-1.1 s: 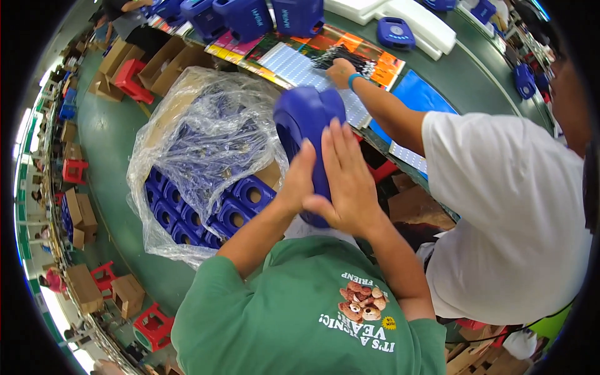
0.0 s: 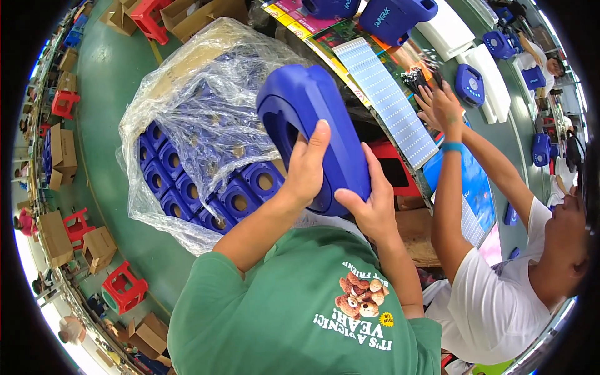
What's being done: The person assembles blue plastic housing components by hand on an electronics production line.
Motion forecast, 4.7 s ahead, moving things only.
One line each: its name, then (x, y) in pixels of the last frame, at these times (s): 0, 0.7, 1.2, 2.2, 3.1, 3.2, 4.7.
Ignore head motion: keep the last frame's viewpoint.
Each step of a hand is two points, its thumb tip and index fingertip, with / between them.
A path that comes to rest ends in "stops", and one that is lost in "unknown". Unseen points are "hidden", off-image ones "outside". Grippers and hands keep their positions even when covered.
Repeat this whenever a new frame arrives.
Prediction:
blue plastic speaker housing shells: (317, 136) (340, 132) (377, 142) (450, 264) (480, 256) (479, 255) (503, 239)
left hand: (320, 122)/(332, 116) (338, 114)/(363, 120) (385, 128)/(397, 141) (468, 251)/(457, 255) (492, 270)/(507, 226) (494, 266)/(510, 222) (486, 250)/(510, 222)
right hand: (342, 184)/(368, 145) (365, 181)/(369, 156) (380, 194)/(390, 167) (435, 313)/(444, 303) (472, 270)/(468, 253) (472, 268)/(469, 251) (503, 254)/(512, 248)

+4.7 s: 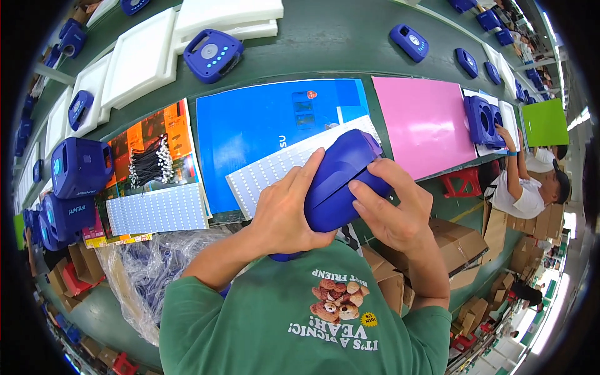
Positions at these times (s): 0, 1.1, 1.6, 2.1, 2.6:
blue plastic speaker housing shells: (333, 187) (323, 168) (320, 161) (326, 155) (324, 148)
left hand: (329, 225)/(320, 146) (322, 202)/(293, 122) (278, 183)/(280, 122) (299, 166)/(270, 119) (278, 127)/(293, 121)
right hand: (365, 199)/(362, 186) (338, 204)/(371, 124) (371, 187)/(368, 139) (337, 183)/(392, 122) (393, 169)/(362, 139)

